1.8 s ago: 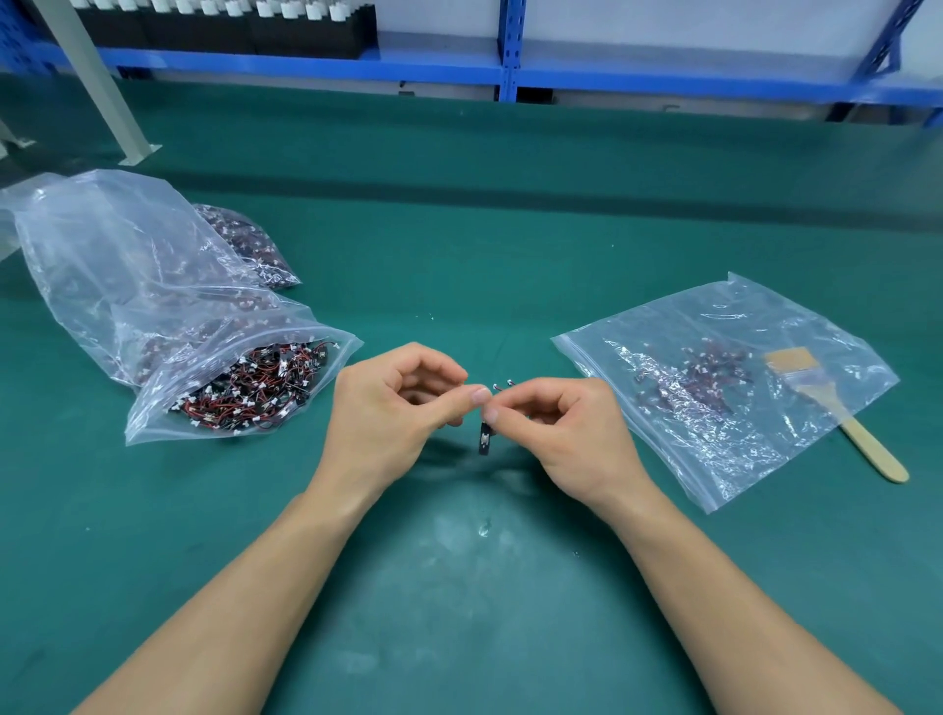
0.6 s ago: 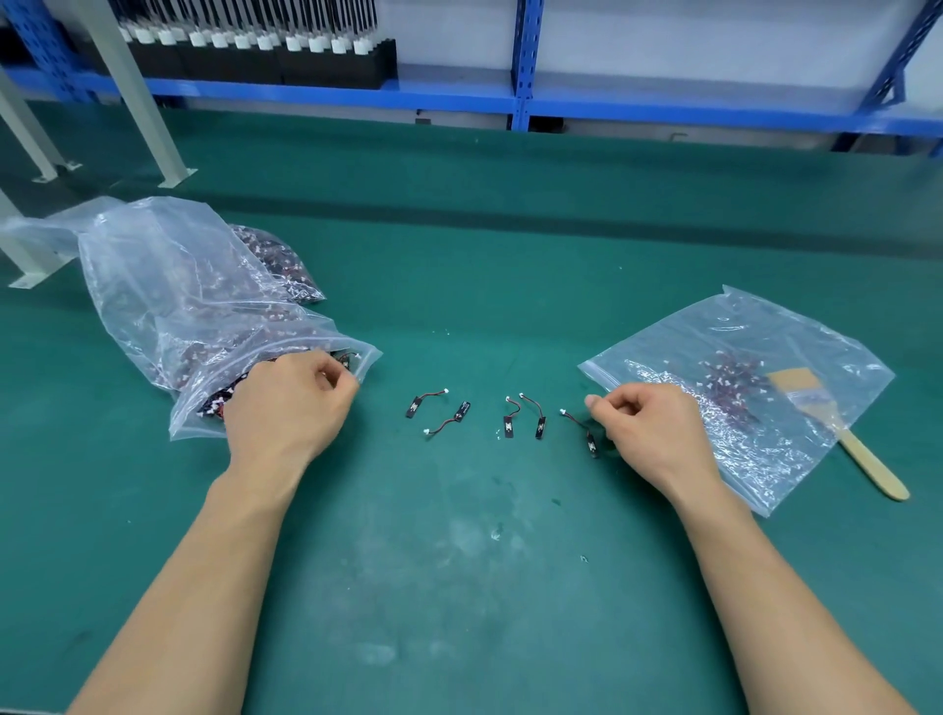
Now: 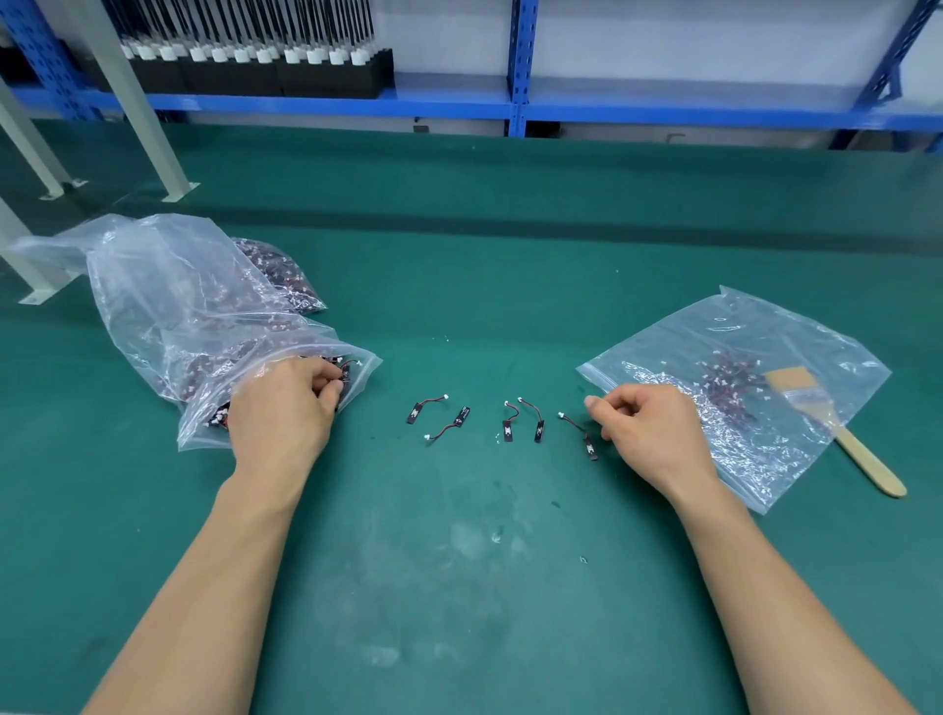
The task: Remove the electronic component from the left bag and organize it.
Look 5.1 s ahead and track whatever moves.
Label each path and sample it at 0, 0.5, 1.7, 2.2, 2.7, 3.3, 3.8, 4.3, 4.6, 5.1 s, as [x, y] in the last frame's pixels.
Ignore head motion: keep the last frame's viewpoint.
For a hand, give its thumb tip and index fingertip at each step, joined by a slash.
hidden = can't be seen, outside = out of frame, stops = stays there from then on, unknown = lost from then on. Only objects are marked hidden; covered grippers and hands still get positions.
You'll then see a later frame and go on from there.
small bluish circuit board with red wire: hidden hidden [386, 414] [388, 468] stops
small black circuit board with red wire: hidden hidden hidden hidden hidden hidden [363, 373] [453, 457] [453, 480] [453, 480]
left hand: [334, 378]/[337, 370] [352, 376]/[358, 375] [391, 391]/[387, 387] [410, 452]/[404, 445] [353, 377]/[356, 374] [357, 388]/[354, 385] [348, 361]/[355, 361] [448, 449]/[444, 449] [452, 468]/[447, 461] [379, 384]/[374, 393]

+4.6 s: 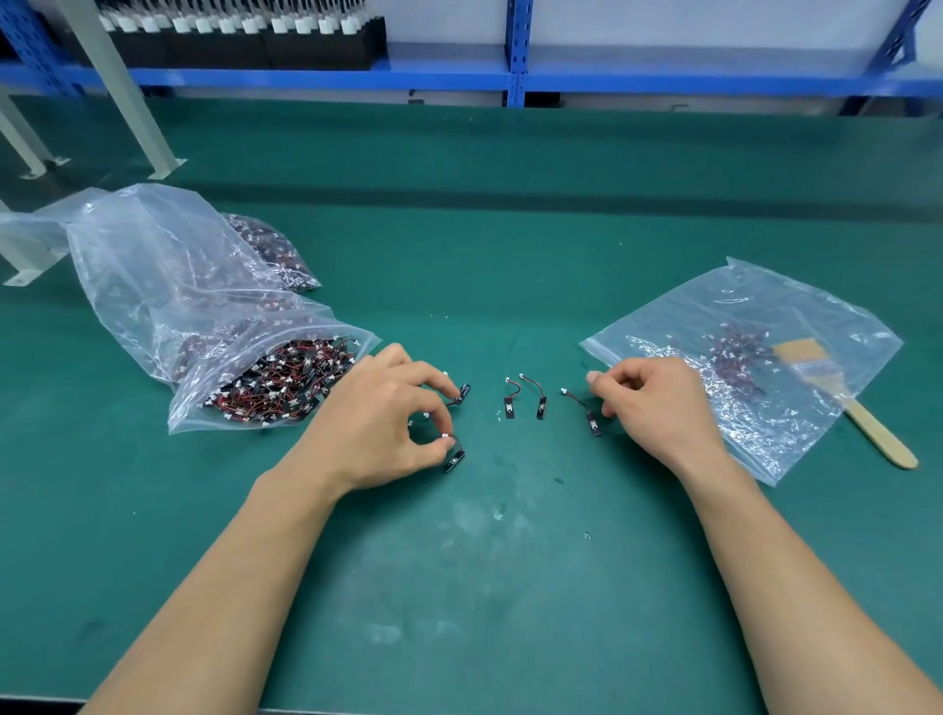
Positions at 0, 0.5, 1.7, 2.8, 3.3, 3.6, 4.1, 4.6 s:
small black circuit board with red wire: hidden hidden hidden [516, 460] [491, 486] [491, 486] [513, 476] [508, 473]
left hand: [452, 446]/[448, 439] [376, 362]/[371, 371] [342, 339]/[351, 331] [506, 451]/[515, 453] [496, 449]/[508, 450] [472, 440]/[486, 434] [519, 473]/[518, 463] [344, 357]/[351, 346]

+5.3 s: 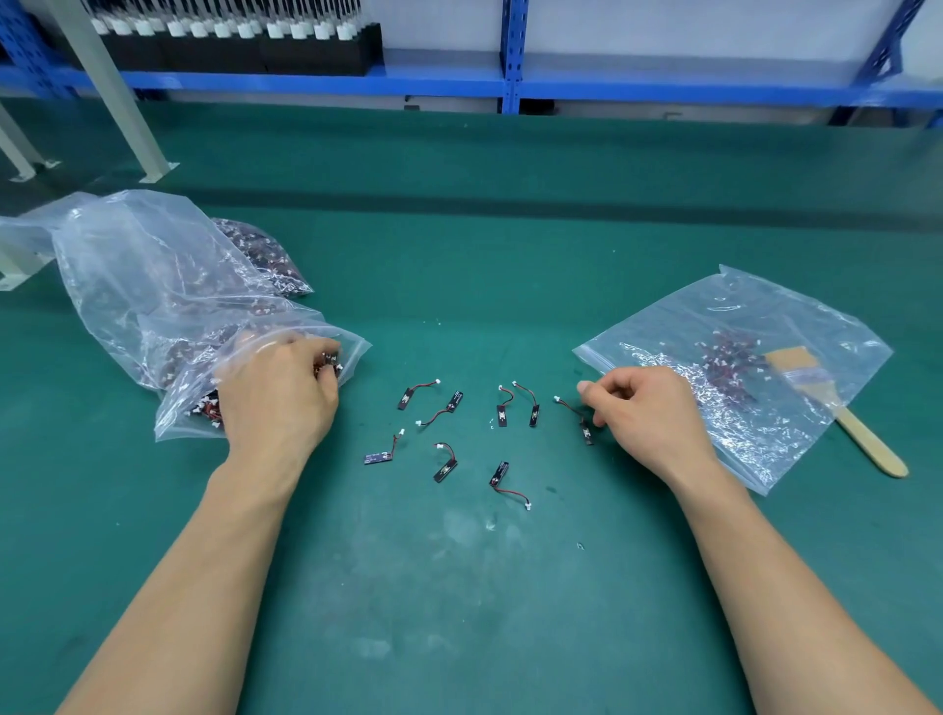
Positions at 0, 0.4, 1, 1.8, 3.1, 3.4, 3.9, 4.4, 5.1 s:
small black circuit board with red wire: hidden [339, 369] [380, 367] [559, 475] stops
small black circuit board with red wire: hidden hidden hidden hidden hidden [364, 367] [547, 454] [591, 494] [594, 492]
left hand: [317, 361]/[332, 350] [332, 357]/[339, 357] [371, 351]/[377, 346] [557, 451]/[558, 445] [344, 360]/[349, 353] [350, 346]/[353, 349] [550, 419]/[550, 428] [614, 453]/[613, 440] [377, 349]/[384, 348]
right hand: [584, 383]/[591, 415] [585, 384]/[590, 414] [585, 383]/[590, 412] [583, 383]/[591, 414] [584, 384]/[591, 414] [584, 384]/[590, 414] [594, 349]/[590, 406] [596, 345]/[590, 404] [589, 369]/[592, 409]

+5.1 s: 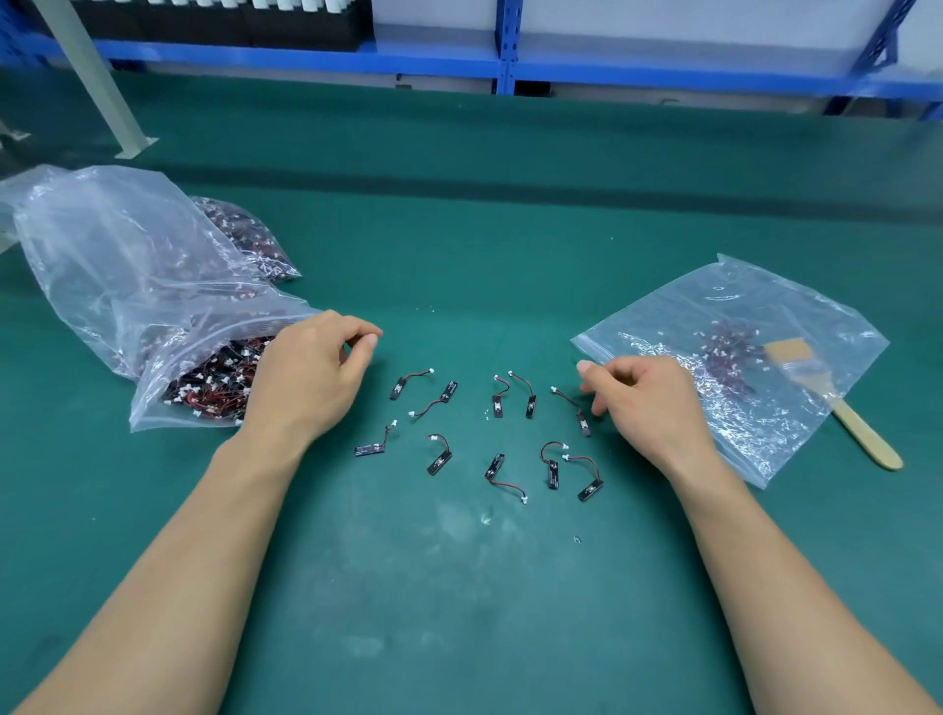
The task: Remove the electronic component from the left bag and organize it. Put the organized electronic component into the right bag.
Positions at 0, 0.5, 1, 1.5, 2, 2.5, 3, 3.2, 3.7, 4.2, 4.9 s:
bunch of small wired circuit boards: [467, 397] [467, 397] [467, 397] [467, 397] [467, 397] [467, 397] [467, 397] [492, 397] [547, 399] [587, 431] [562, 391]
left hand: [368, 336]/[375, 335] [368, 348]/[377, 339] [370, 351]/[380, 343] [371, 352]/[380, 346] [367, 352]/[377, 343] [369, 353]/[387, 342] [522, 476]/[510, 376] [590, 507]/[569, 384] [597, 504]/[575, 381] [594, 442]/[565, 416] [562, 386]/[541, 389]
right hand: [587, 360]/[589, 400] [585, 361]/[587, 397] [608, 367]/[624, 359] [629, 390]/[646, 378] [643, 369]/[647, 381] [634, 366]/[635, 379] [636, 364]/[635, 379] [634, 363]/[633, 377] [634, 358]/[632, 371] stops

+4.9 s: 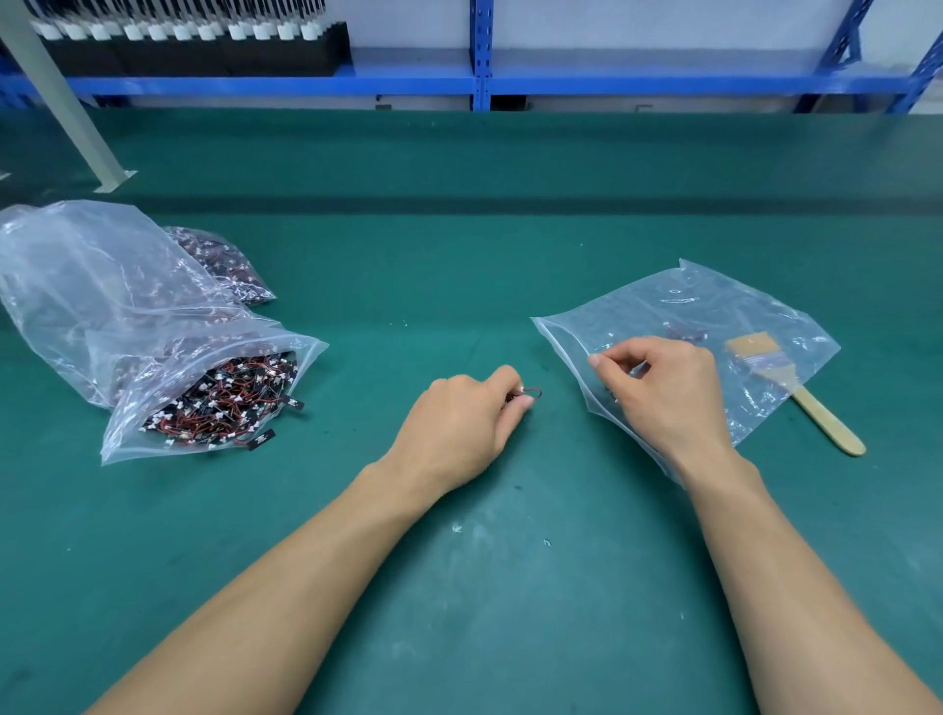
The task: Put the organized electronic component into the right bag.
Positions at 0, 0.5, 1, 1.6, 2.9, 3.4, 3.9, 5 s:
small bluish circuit board with red wire: [348, 462] [348, 462] [348, 462] [348, 462] [453, 453] [568, 399] hidden hidden
bunch of small wired circuit boards: [523, 397] [578, 374] [584, 393] [593, 402] [593, 402] [593, 402] [598, 402] hidden
clear zip bag with a few components: [687, 352] [680, 356] [677, 357] [681, 361] [671, 366] [673, 363] [672, 363] [665, 363]
left hand: [528, 392]/[510, 396] [569, 345]/[557, 371] [577, 351]/[590, 370] [558, 362]/[591, 350] [466, 441]/[455, 436] [582, 414]/[581, 375] [600, 410]/[598, 414] [596, 414]/[571, 408]
right hand: [596, 355]/[596, 369] [597, 342]/[591, 357] [588, 338]/[581, 347] [603, 331]/[597, 339] [583, 347]/[582, 361] stops

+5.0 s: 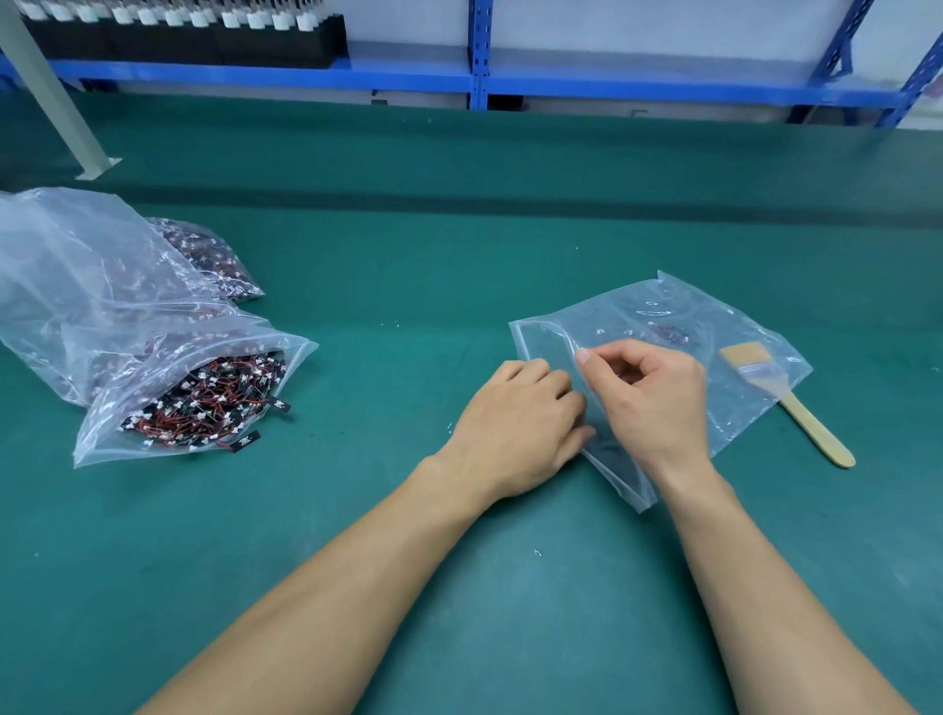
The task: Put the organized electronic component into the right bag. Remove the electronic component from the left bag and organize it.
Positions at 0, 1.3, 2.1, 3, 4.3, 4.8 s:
left hand: [590, 421]/[564, 415] [405, 403]/[402, 409] [281, 424]/[314, 395] [299, 398]/[321, 382] [368, 377]/[376, 363] [325, 382]/[328, 380]
right hand: [580, 350]/[579, 365] [559, 410]/[581, 402] [526, 390]/[535, 403] [544, 385]/[552, 401] stops

